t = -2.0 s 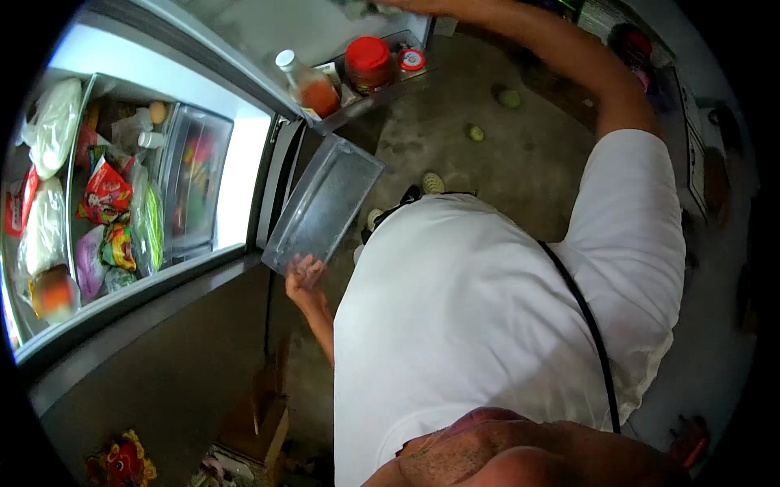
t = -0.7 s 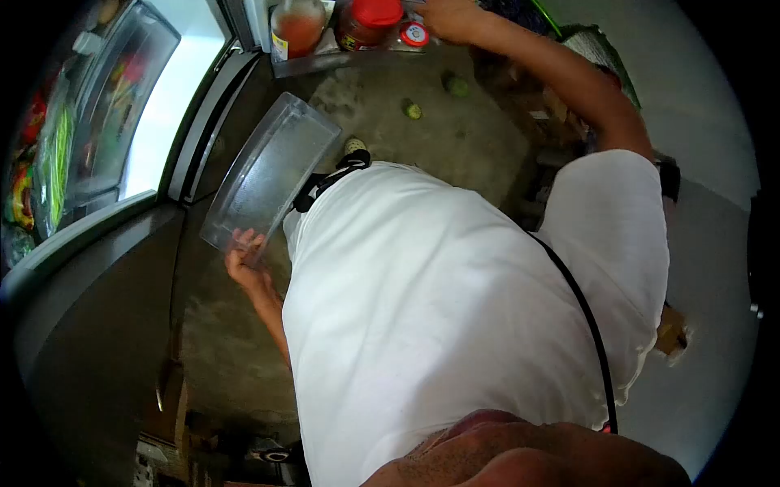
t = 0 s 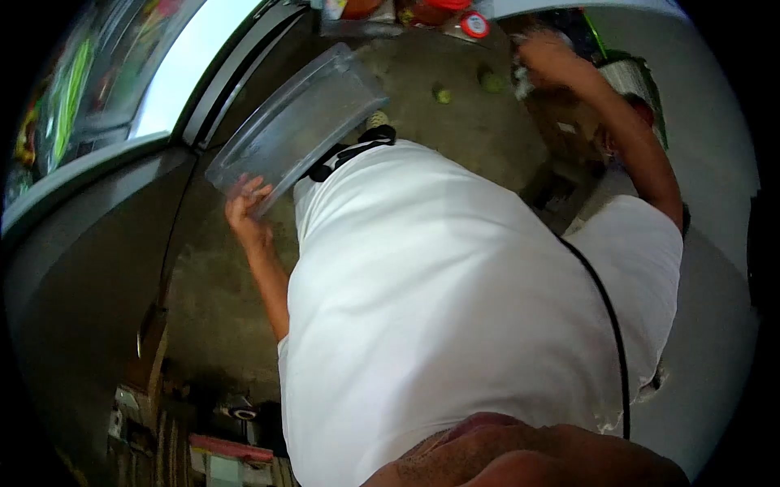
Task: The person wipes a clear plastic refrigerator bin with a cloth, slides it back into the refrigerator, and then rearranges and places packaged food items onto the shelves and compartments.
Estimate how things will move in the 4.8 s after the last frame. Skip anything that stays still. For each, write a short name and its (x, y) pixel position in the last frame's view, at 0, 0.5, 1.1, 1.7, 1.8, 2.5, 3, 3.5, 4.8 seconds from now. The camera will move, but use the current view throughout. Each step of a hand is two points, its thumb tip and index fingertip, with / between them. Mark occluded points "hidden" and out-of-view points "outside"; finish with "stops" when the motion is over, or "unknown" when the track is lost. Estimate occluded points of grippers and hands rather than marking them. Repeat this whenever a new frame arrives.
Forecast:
clear plastic refrigerator bin: (299, 128) (310, 120) (345, 131) (494, 187) (516, 197) (507, 271) (497, 305) (484, 336) (525, 310)
light green cloth: (523, 71) (512, 82) (609, 286) (539, 276) (542, 263) (524, 251) (518, 297) (475, 407) (523, 333)
left hand: (247, 197)/(246, 174) (240, 192)/(245, 166) (258, 167)/(273, 156) (484, 211)/(489, 164) (516, 225)/(526, 185) (524, 229)/(532, 201) (527, 276)/(536, 255) (524, 325)/(534, 304) (570, 17)/outside
right hand: (532, 62)/(522, 53) (567, 106)/(560, 88) (650, 291)/(658, 258) (584, 257)/(570, 236) (582, 246)/(568, 228) (558, 258)/(550, 246) (525, 308)/(520, 299) (478, 407)/(470, 408) (525, 335)/(524, 328)

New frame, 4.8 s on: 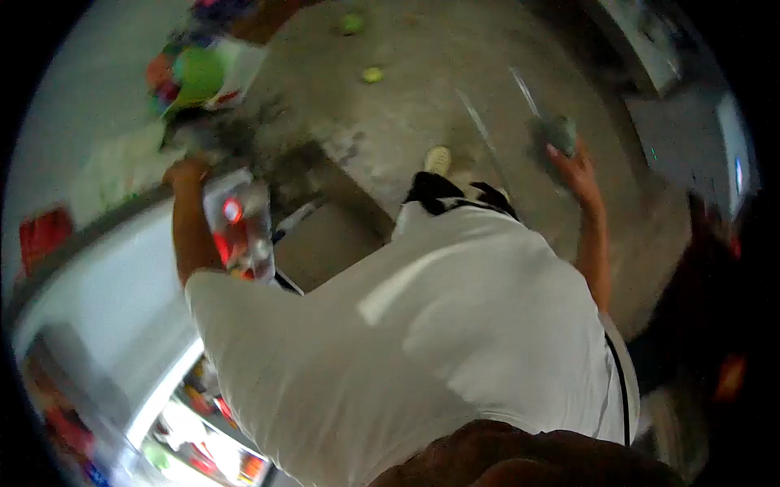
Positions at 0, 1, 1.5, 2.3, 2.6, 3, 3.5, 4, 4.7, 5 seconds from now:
clear plastic refrigerator bin: (512, 134) (690, 268) (706, 299) (727, 311) (735, 309) (747, 294) hidden hidden hidden hidden
light green cloth: (555, 140) (690, 288) (723, 312) (737, 324) (731, 322) (744, 304) hidden hidden hidden hidden
left hand: (200, 165)/(190, 167) (699, 268)/(694, 240) (718, 297)/(712, 290) (734, 309)/(732, 304) (740, 308)/(739, 303) unknown
right hand: (550, 147)/(558, 125) (695, 288)/(690, 277) (715, 309)/(720, 315) (732, 326)/(735, 327) (739, 324)/(740, 318) (747, 310)/(748, 306) unknown

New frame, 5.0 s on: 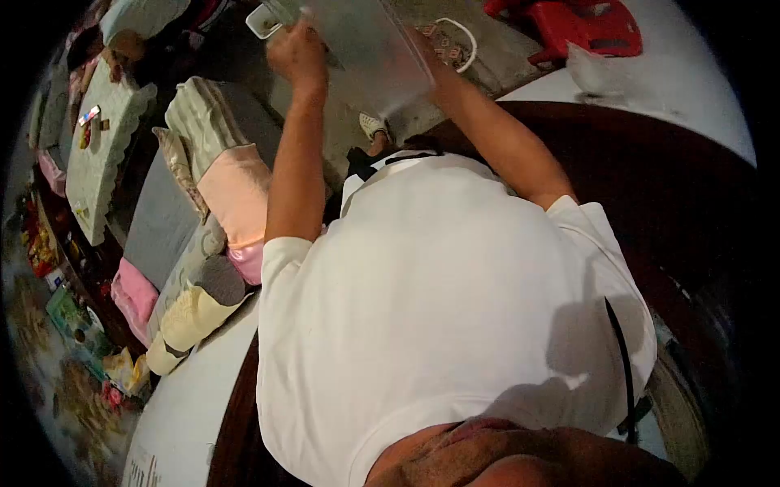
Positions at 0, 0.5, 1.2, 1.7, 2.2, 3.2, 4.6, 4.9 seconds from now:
clear plastic refrigerator bin: (363, 51) (220, 37) (177, 9) (144, 24) (157, 16) (133, 43) (147, 3) (139, 14)
light green cloth: (285, 12) outside outside (113, 10) (143, 13) outside hidden (123, 29)
left hand: (304, 14)/(304, 39) (216, 50)/(222, 49) (176, 20)/(179, 20) (144, 30)/(149, 25) (139, 33)/(142, 29) (128, 50)/(131, 52) (128, 23)/(116, 26) (121, 30)/(112, 32)
right hand: (381, 19)/(366, 14) (261, 23)/(266, 16) outside (131, 3)/(115, 6) (105, 30)/(101, 30) outside (100, 37)/(98, 37) (137, 21)/(131, 27)

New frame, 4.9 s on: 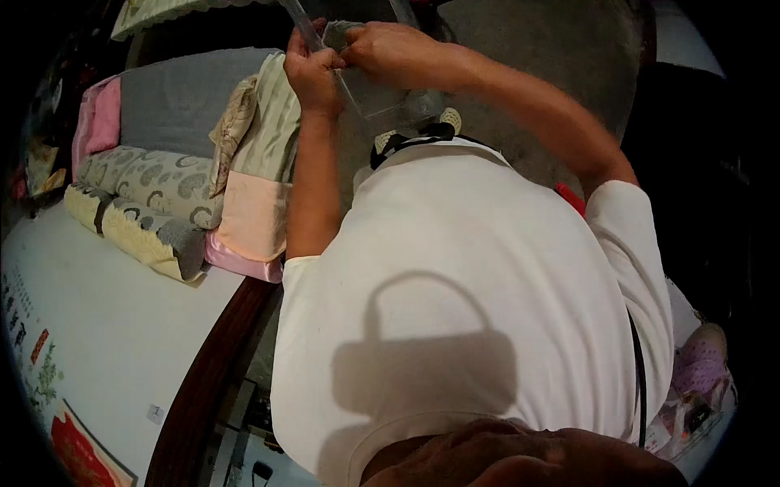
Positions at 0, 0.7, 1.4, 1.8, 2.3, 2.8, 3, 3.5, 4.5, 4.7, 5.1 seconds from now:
clear plastic refrigerator bin: (372, 75) (377, 76) (377, 75) (362, 74) (352, 71) (351, 75) (355, 71) (351, 72) (338, 48) (339, 44) (363, 52)
light green cloth: (341, 34) (337, 32) (330, 38) (342, 48) (331, 45) (344, 47) (344, 50) (343, 56) (362, 44) (378, 33) (410, 11)
left hand: (338, 58)/(330, 26) (339, 57)/(327, 23) (331, 60)/(325, 26) (312, 54)/(305, 21) (298, 43)/(272, 10) (307, 34)/outside (303, 33)/outside (306, 24)/outside (290, 4)/outside outside outside
right hand: (361, 58)/(349, 50) (364, 58)/(352, 52) (363, 32)/(347, 17) (362, 46)/(347, 37) (359, 63)/(353, 47) (372, 69)/(368, 56) (356, 42)/(343, 20) (366, 71)/(349, 62) (387, 55)/(388, 37) (366, 27)/(372, 19) (361, 40)/(360, 33)

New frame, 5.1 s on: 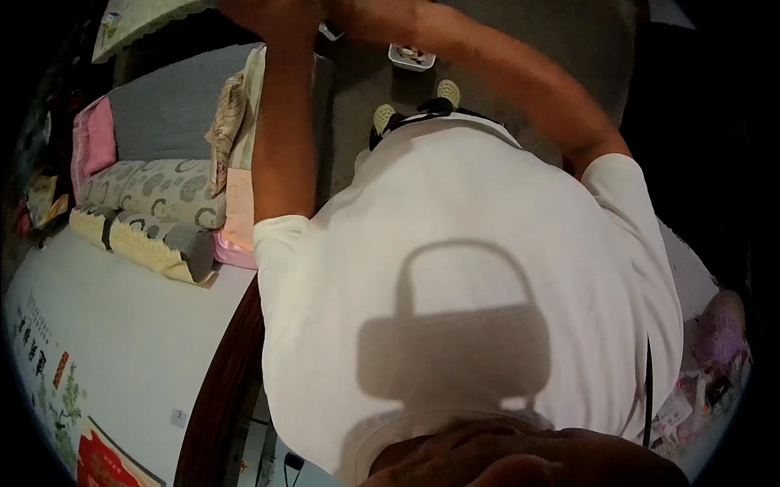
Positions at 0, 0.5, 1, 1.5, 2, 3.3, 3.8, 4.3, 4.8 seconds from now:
clear plastic refrigerator bin: (329, 27) outside hidden hidden hidden hidden hidden outside outside
right hand: (331, 18)/(330, 11) outside outside outside outside unknown

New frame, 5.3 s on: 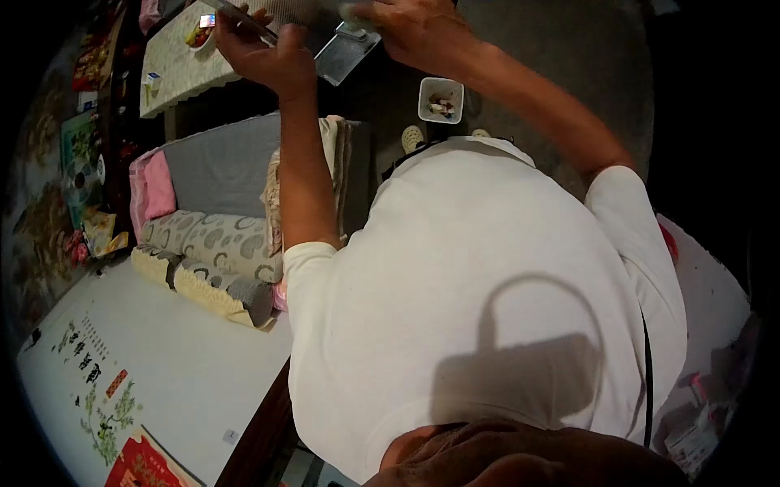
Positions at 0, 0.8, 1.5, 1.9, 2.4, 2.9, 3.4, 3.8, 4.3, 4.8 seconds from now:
clear plastic refrigerator bin: (299, 22) (227, 30) (270, 16) (204, 30) (248, 18) (259, 30) (253, 35) (249, 54) (274, 42) (265, 50)
light green cloth: (357, 17) (352, 22) (358, 60) (360, 75) (340, 6) (358, 44) (386, 41) (392, 48) (403, 52) (399, 56)
left hand: (283, 26)/(230, 11) (266, 36)/(179, 39) (315, 28)/(222, 23) (235, 26)/(171, 34) (272, 29)/(201, 25) (279, 42)/(217, 28) (264, 46)/(210, 35) (276, 60)/(198, 55) (291, 50)/(226, 37) (285, 52)/(221, 43)
right hand: (387, 39)/(365, 23) (371, 45)/(352, 19) (331, 41)/(322, 22) (377, 79)/(367, 66) (318, 45)/(305, 34) (371, 62)/(358, 53) (414, 30)/(391, 26) (398, 28)/(382, 15) (401, 40)/(388, 30) (401, 35)/(384, 31)

